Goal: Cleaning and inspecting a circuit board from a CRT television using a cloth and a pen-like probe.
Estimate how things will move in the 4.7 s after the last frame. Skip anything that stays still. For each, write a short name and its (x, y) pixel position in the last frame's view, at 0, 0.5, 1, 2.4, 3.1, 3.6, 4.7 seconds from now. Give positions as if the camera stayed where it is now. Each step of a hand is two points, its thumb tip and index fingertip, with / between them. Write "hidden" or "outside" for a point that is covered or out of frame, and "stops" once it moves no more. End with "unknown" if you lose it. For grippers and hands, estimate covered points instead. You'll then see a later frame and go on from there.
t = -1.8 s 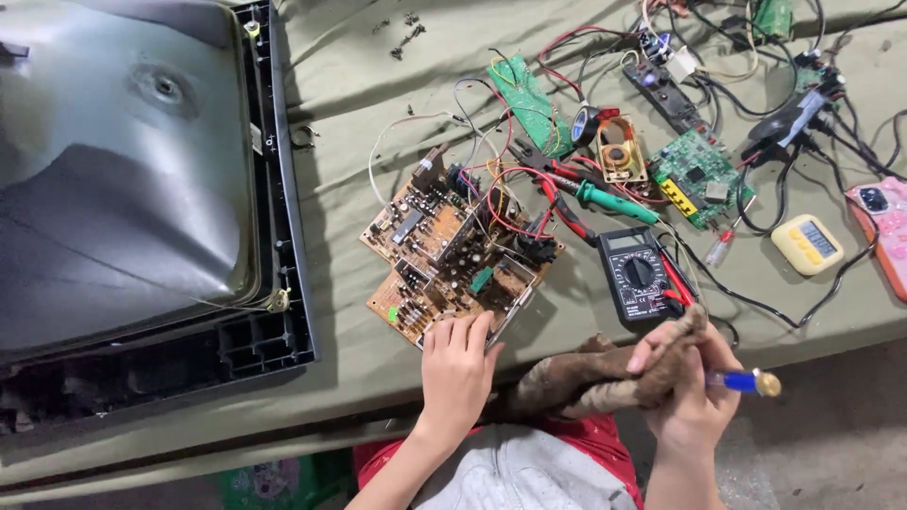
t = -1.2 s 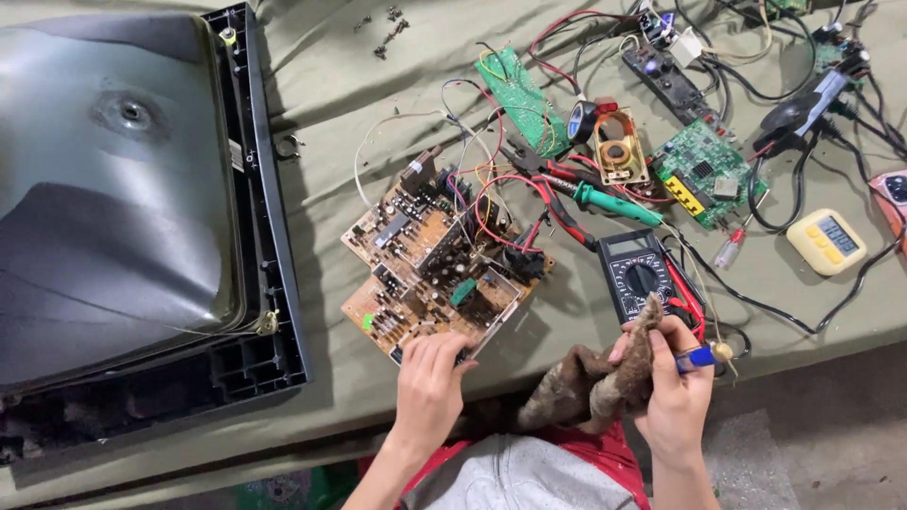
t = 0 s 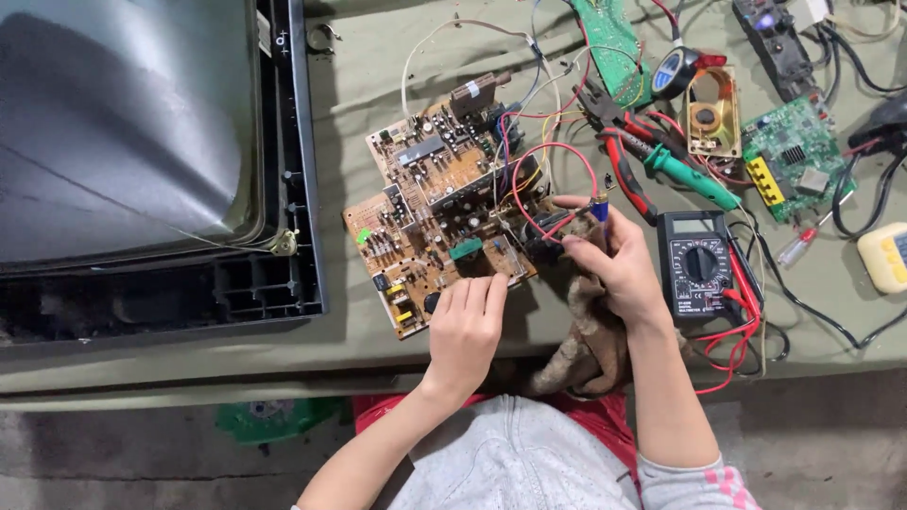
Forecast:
brown CRT circuit board: (446, 213) (463, 205) (462, 199) (453, 203) (453, 203) (453, 203) (466, 196)
brown cleaning cloth: (588, 337) (584, 367) (564, 382) (378, 385) (371, 373) (425, 338) (445, 357)
blue pen-like probe: (599, 210) (603, 285) (591, 315) (577, 393) (491, 363) (478, 340) (478, 316)
left hand: (492, 284)/(499, 279) (467, 298)/(475, 293) (435, 286)/(446, 283) (425, 374)/(436, 392) (469, 310)/(465, 310) (439, 365)/(436, 325) (441, 320)/(447, 276)
right hand: (563, 242)/(563, 203) (534, 292)/(555, 251) (535, 312)/(545, 301) (550, 362)/(542, 373) (481, 355)/(480, 341) (473, 325)/(473, 314) (471, 350)/(472, 324)

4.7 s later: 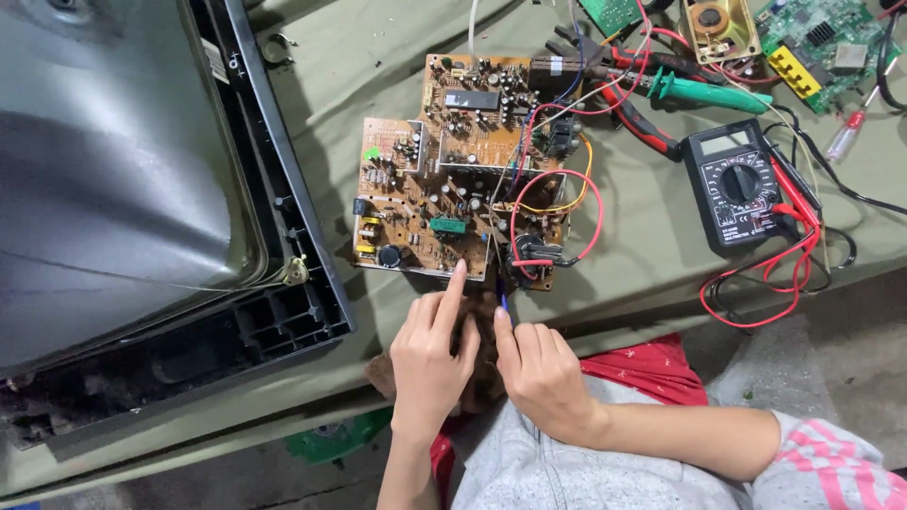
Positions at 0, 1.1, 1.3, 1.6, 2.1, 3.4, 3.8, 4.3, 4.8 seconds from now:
brown cleaning cloth: (478, 351) (478, 358) (482, 357) (486, 366) (475, 350) (475, 368) (480, 359) (531, 377) (585, 379)
blue pen-like probe: (503, 300) (501, 290) (506, 307) (509, 305) (537, 370) (520, 335) (564, 384) (659, 316) (657, 305)
left hand: (465, 313)/(460, 268) (468, 318)/(467, 268) (465, 318)/(466, 268) (463, 320)/(466, 270) (488, 341)/(467, 309) (484, 326)/(484, 305) (459, 357)/(485, 315) (534, 394)/(572, 350) (582, 385)/(575, 338)
right hand: (503, 337)/(499, 310) (502, 324)/(497, 301) (509, 350)/(501, 324) (514, 345)/(505, 319) (543, 391)/(530, 363) (514, 331)/(507, 301) (556, 385)/(539, 362) (657, 336)/(646, 306) (629, 342)/(643, 325)

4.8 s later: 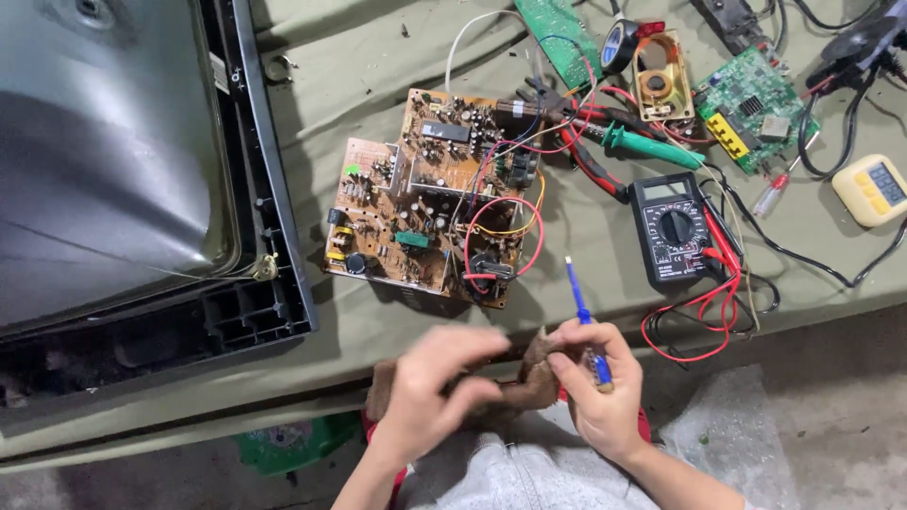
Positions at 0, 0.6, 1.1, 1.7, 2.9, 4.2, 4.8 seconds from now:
brown cleaning cloth: (513, 382) (549, 330) (538, 340) (541, 332) (558, 322) stops
blue pen-like probe: (585, 323) (640, 307) (618, 254) (640, 268) (617, 158) (615, 43) (618, 66)
red and black pliers: (584, 142) (584, 142) (584, 142) (584, 142) (606, 95) (646, 92) (633, 96)
left hand: (505, 384)/(502, 341) (518, 283)/(477, 249) (486, 298)/(456, 265) (448, 314)/(418, 282) (440, 322)/(410, 281) (422, 335)/(381, 292) (425, 327)/(392, 282)
right hand: (559, 355)/(572, 340) (592, 293)/(613, 295) (575, 263)/(586, 272) (589, 269)/(601, 284) (602, 206)/(592, 203) (587, 105)/(600, 84) (577, 129)/(600, 106)

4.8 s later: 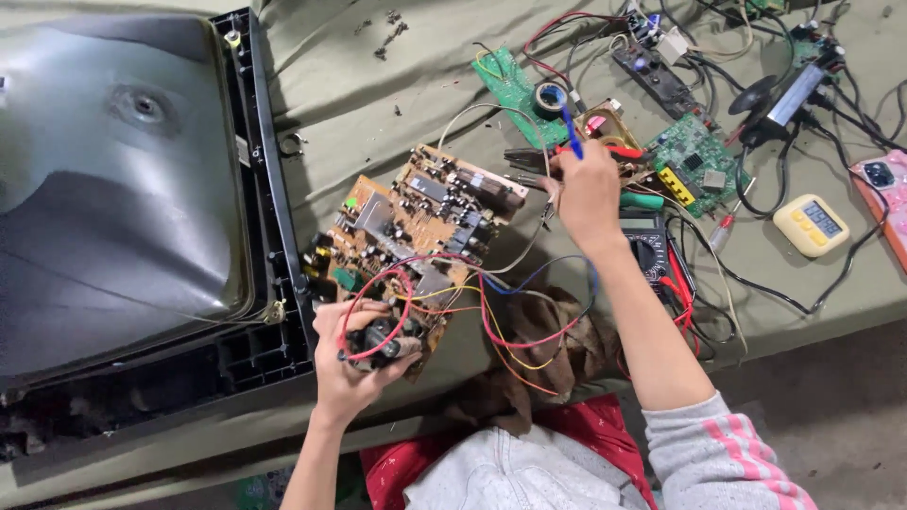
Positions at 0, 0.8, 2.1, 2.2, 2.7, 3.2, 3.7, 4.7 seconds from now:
brown CRT circuit board: (407, 249) (423, 234) stops
brown cleaning cloth: (539, 354) (539, 354) (515, 363) (479, 383) (430, 422) (440, 401) (461, 389) (451, 377)
blue pen-like probe: (571, 132) (621, 219) (610, 270) (615, 256) (555, 284) (507, 321) (505, 325) (465, 319)
left hand: (413, 354)/(383, 315) (434, 325)/(414, 283) (474, 430)/(466, 427) (397, 468)/(395, 454) (369, 416)/(372, 420) (398, 378)/(409, 382) (445, 390)/(444, 365) (413, 360)/(420, 340)
right hand: (543, 182)/(561, 163) (573, 229)/(564, 222) (563, 284)/(568, 282) (571, 276)/(575, 274) (525, 319)/(528, 304) (477, 366)/(468, 332) (489, 339)/(476, 319) (483, 347)/(470, 324)

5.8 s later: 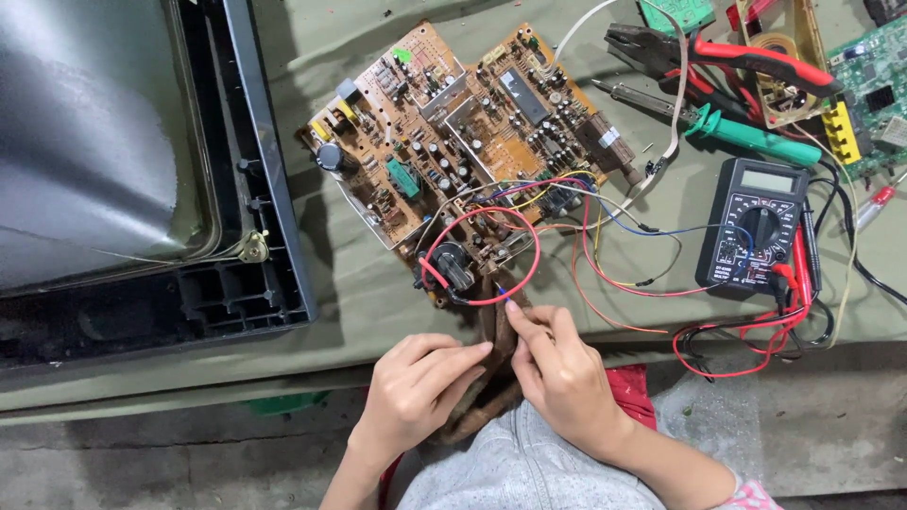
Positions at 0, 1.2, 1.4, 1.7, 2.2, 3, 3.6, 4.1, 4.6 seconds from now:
brown cleaning cloth: (489, 371) (503, 372) (514, 377) (480, 394) (469, 394) (458, 385) (458, 384) (449, 394) (446, 401)
blue pen-like probe: (503, 295) (514, 315) (518, 311) (516, 314) (497, 284) (490, 285) (492, 284) (485, 311) (475, 307)
left hand: (475, 363)/(481, 345) (482, 372)/(499, 371) (487, 391)/(503, 387) (466, 358)/(459, 340) (447, 282)/(413, 248) (439, 280)/(411, 248) stops
right hand: (527, 338)/(512, 303) (489, 317)/(510, 305) (503, 313)/(503, 297) (507, 313)/(508, 299) (503, 310)/(495, 300) (502, 319)/(497, 293) (500, 319)/(494, 296) (488, 338)/(489, 330) (486, 338)/(483, 327)

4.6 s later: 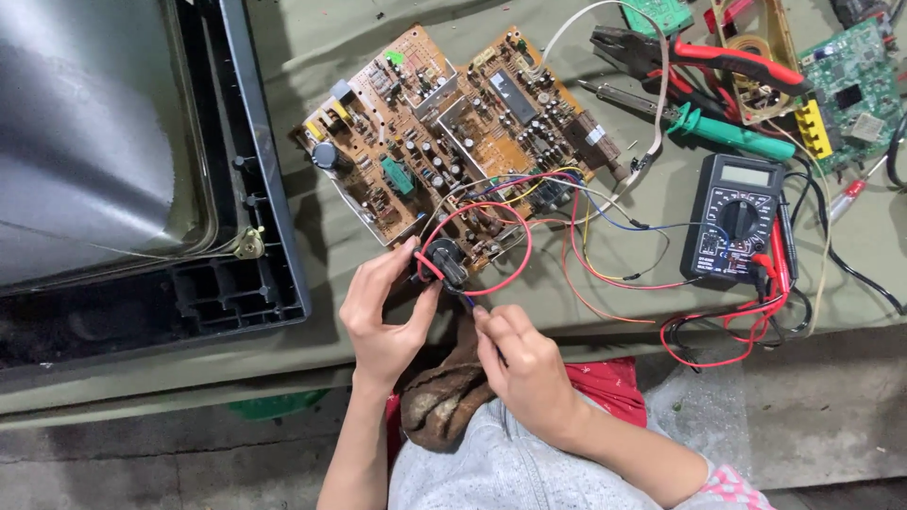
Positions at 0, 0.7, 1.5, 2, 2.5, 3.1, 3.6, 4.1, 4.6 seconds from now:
brown CRT circuit board: (449, 152) (443, 157) (447, 161) stops
brown cleaning cloth: (445, 391) (439, 400) (434, 410) (431, 404) (428, 418) (419, 426) (404, 435) (426, 410) (424, 402)
blue pen-like probe: (471, 302) (462, 302) (476, 318) (487, 322) (477, 315) (456, 297) (460, 308) (475, 321) (483, 331)
left hand: (433, 277)/(414, 246) (425, 289)/(401, 253) (421, 290)/(396, 257) (395, 282)/(396, 262) (399, 296)/(391, 265) (417, 301)/(400, 262) (410, 304)/(396, 266) (400, 300)/(389, 269) (403, 300)/(396, 270)
right hand: (482, 332)/(479, 321) (479, 328)/(473, 322) (497, 349)/(491, 348) (481, 335)/(469, 321) (489, 349)/(481, 334) (476, 331)/(463, 315) (468, 346)/(459, 315) (487, 346)/(481, 347) (479, 337)/(476, 323)

